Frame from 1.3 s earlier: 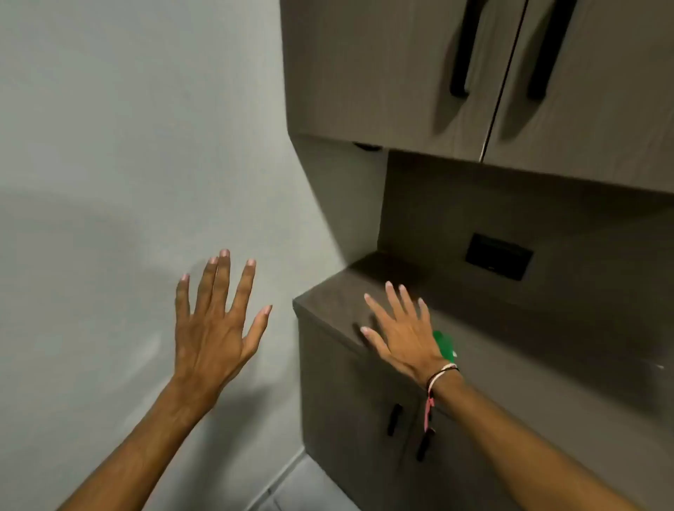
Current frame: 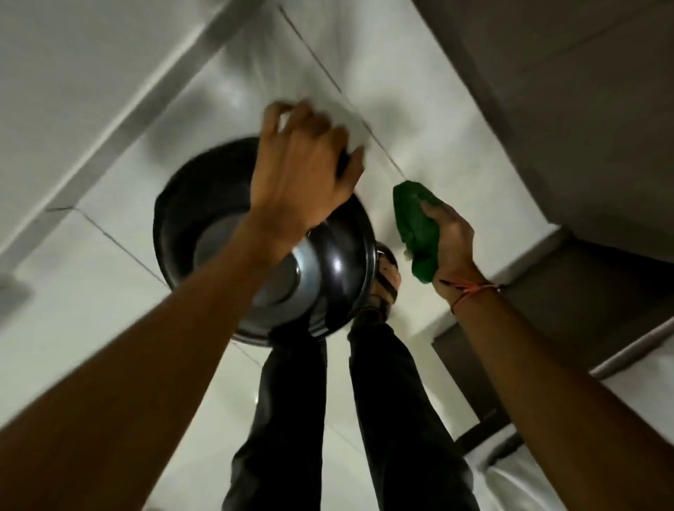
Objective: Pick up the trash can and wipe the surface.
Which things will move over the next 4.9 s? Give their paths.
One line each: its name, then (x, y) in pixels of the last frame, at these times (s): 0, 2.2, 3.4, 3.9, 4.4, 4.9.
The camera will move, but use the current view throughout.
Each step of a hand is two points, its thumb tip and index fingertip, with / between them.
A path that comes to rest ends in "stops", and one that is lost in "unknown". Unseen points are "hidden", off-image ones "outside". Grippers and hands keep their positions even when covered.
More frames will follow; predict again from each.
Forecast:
green rag: (417, 228) hidden (328, 290) (243, 280) (239, 302) (223, 302)
black pedal trash can: (265, 242) (226, 272) (232, 284) (244, 319) (251, 336) (257, 334)
left hand: (356, 144)/(326, 153) (105, 282)/(144, 286) (185, 286)/(205, 285) (217, 327)/(173, 300) (228, 348)/(193, 315) (226, 349)/(197, 314)
right hand: (420, 211)/(416, 200) (311, 271)/(304, 276) (313, 274)/(310, 257) (256, 297)/(240, 276) (238, 311)/(231, 288) (232, 311)/(219, 292)

